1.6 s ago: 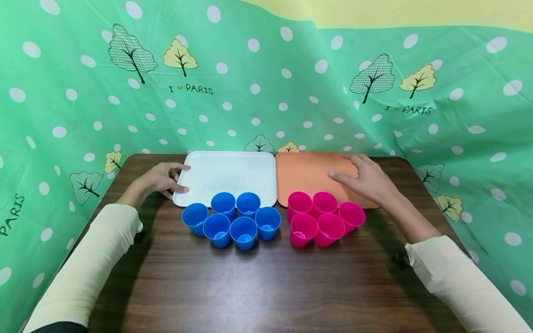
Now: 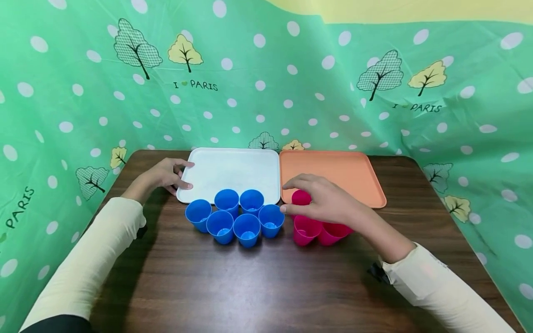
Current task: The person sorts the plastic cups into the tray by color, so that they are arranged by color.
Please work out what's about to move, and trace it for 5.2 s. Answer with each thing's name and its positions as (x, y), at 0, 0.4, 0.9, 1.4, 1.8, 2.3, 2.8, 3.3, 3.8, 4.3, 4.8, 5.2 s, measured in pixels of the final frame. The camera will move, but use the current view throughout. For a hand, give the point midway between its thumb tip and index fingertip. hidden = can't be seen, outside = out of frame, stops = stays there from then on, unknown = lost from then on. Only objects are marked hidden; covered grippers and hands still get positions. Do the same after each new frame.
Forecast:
blue plastic cup: (271, 221) (271, 221) (272, 221) (275, 216) (278, 205) (277, 182) (266, 168) (253, 160) (246, 153) (241, 150) stops
right hand: (290, 200) (276, 217) (274, 222) (277, 216) (280, 204) (281, 178) (268, 165) (257, 155) (249, 149) (244, 143) (244, 141) (245, 139)

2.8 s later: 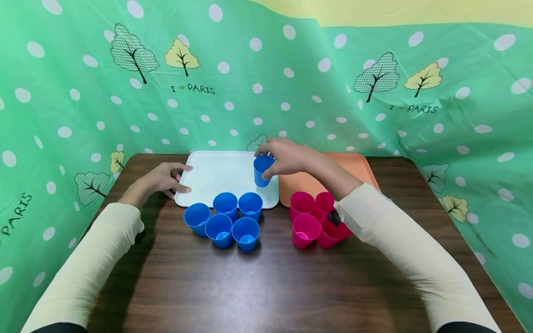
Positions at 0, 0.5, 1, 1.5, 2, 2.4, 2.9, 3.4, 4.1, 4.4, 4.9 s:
blue plastic cup: (264, 170) (251, 162) (244, 155) (239, 153) stops
right hand: (266, 167) (255, 158) (247, 152) (242, 146) (242, 144) (243, 142) (245, 140) (251, 146) (254, 169) (253, 178) (254, 195)

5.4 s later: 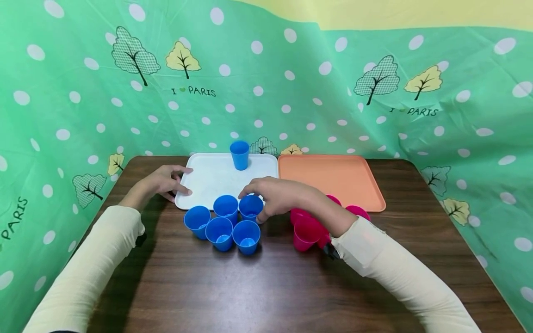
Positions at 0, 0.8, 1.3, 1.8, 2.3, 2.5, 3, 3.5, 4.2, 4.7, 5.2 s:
blue plastic cup: (251, 207) (251, 206) (253, 201) (258, 190) (260, 177) (261, 175) (261, 168) (259, 160) (258, 156) stops
right hand: (256, 210) (255, 209) (258, 199) (263, 188) (267, 173) (267, 171) (266, 164) (265, 155) (264, 148) stops

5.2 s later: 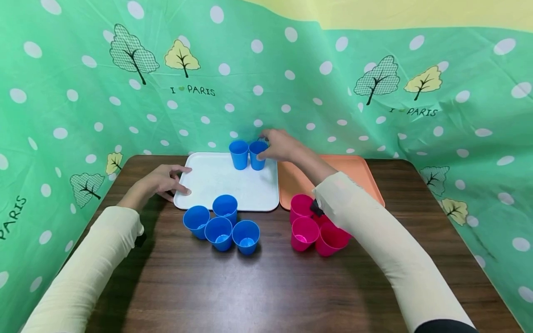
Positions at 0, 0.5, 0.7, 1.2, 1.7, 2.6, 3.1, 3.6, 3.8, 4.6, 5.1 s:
blue plastic cup: (225, 206) (225, 206) (225, 206) (225, 206) (225, 206) (224, 206) (225, 204) (230, 200) (232, 195) (242, 178) (240, 174)
right hand: (266, 146) (262, 146) (260, 151) (246, 170) (240, 194) (228, 210) (229, 206) (235, 197) (237, 192) (246, 176) (243, 169)

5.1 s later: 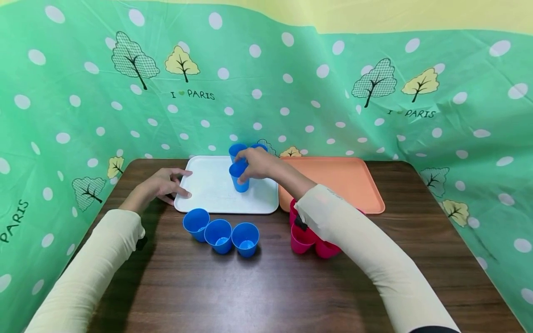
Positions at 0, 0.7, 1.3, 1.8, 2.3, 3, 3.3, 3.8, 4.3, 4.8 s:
right hand: (243, 171) (242, 168) (247, 166) (253, 169) (253, 186) (247, 209) (245, 217) (242, 230) (242, 238) (243, 240)

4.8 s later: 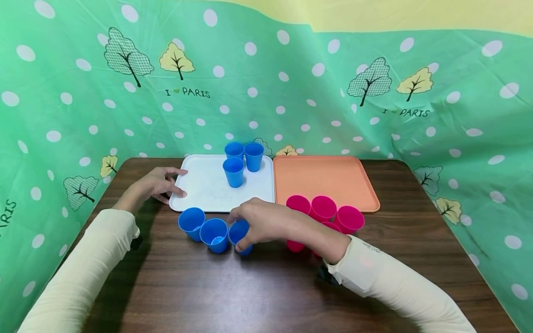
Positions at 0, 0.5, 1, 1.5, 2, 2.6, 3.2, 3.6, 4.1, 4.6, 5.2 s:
blue plastic cup: (240, 237) (241, 231) (241, 218) (247, 204) (253, 190) (254, 181) (254, 176) stops
right hand: (239, 239) (241, 232) (242, 218) (247, 203) (254, 188) (256, 178) (257, 172) (256, 168) (256, 166) (260, 167) (254, 176)

